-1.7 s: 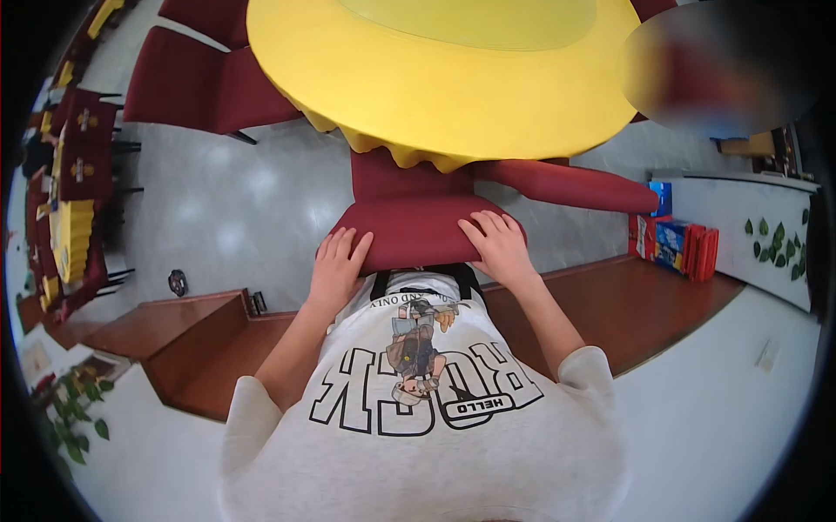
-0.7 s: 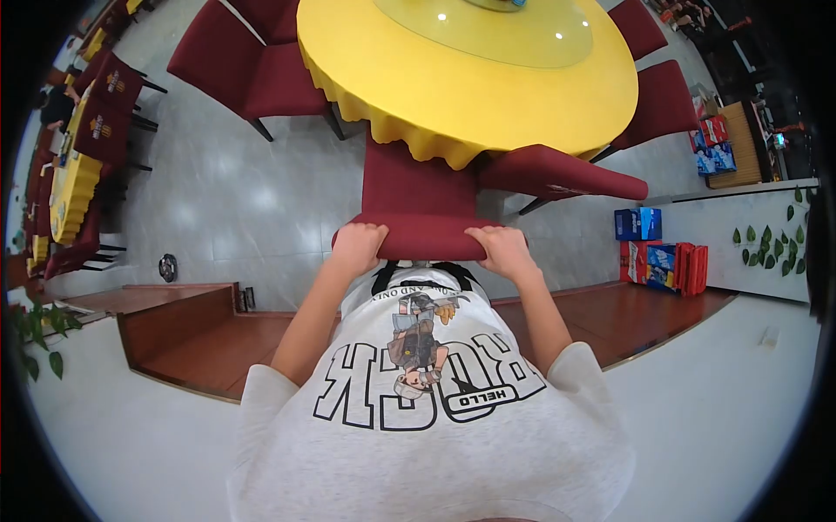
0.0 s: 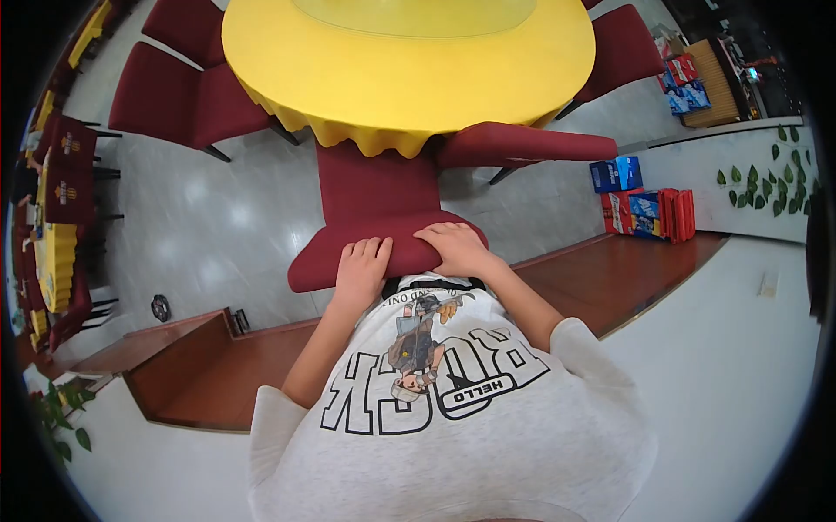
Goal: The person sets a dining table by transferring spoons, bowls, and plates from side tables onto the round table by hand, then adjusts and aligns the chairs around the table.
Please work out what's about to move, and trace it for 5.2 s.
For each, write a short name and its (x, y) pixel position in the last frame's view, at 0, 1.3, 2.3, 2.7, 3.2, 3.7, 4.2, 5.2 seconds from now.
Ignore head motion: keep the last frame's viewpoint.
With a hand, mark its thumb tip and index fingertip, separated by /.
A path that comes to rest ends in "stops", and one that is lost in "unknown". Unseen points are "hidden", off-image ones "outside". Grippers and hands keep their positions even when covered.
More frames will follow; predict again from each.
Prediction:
dark red covered chair: (516, 145) (527, 146) (526, 192) (529, 200) (530, 193) (522, 177) stops
left hand: (382, 273)/(389, 240) (522, 146)/(533, 112) (520, 219)/(524, 202) (527, 218)/(533, 194) (578, 212)/(580, 190) (635, 186)/(632, 178) (643, 118)/(642, 107) (648, 55)/(640, 46)
right hand: (435, 271)/(419, 236) (586, 156)/(589, 130) (599, 209)/(589, 192) (600, 213)/(594, 190) (616, 199)/(605, 185) (652, 192)/(647, 182) (668, 127)/(665, 122) (655, 52)/(649, 41)

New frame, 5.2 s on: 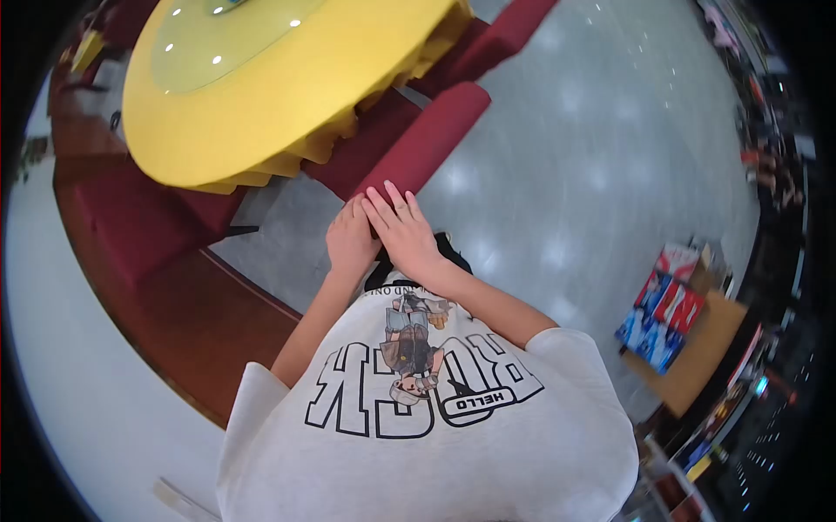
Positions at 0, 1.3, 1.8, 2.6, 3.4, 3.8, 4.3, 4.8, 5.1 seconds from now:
dark red covered chair: (398, 146) (394, 158) (401, 170) (443, 204) stops
dark red covered chair: (486, 46) (486, 46) (486, 46) (486, 46) (486, 46) (460, 56) (478, 59) (519, 89) (526, 93)
left hand: (379, 226)/(364, 197) (378, 221)/(363, 197) (399, 249)/(394, 231) (499, 258)/(484, 230) (550, 21)/outside (526, 42)/(511, 21) (536, 52)/(527, 39) (582, 119)/(579, 105) (584, 132)/(582, 115)
right hand: (383, 231)/(367, 200) (459, 131)/(424, 129) (478, 147)/(449, 150) (526, 203)/(500, 200) (583, 2)/outside (551, 2)/outside (573, 16)/(559, 7) (614, 73)/(604, 61) (619, 85)/(609, 71)

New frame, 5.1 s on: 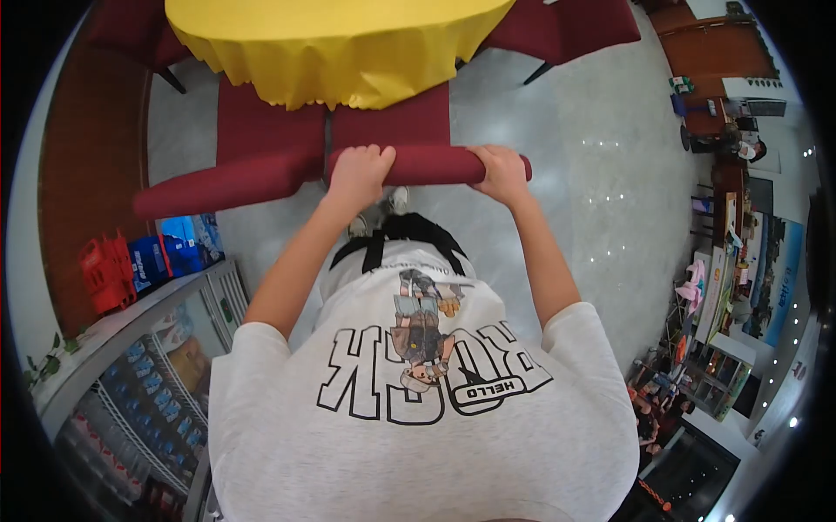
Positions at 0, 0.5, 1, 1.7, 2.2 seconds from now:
left hand: (375, 181)/(383, 161) (379, 177)/(391, 152) (446, 202)/(455, 153) (525, 172)/(527, 164) (530, 172)/(529, 159)
right hand: (471, 176)/(469, 153) (472, 179)/(473, 149) (516, 213)/(525, 186) (573, 178)/(568, 164) (592, 105)/(584, 93)

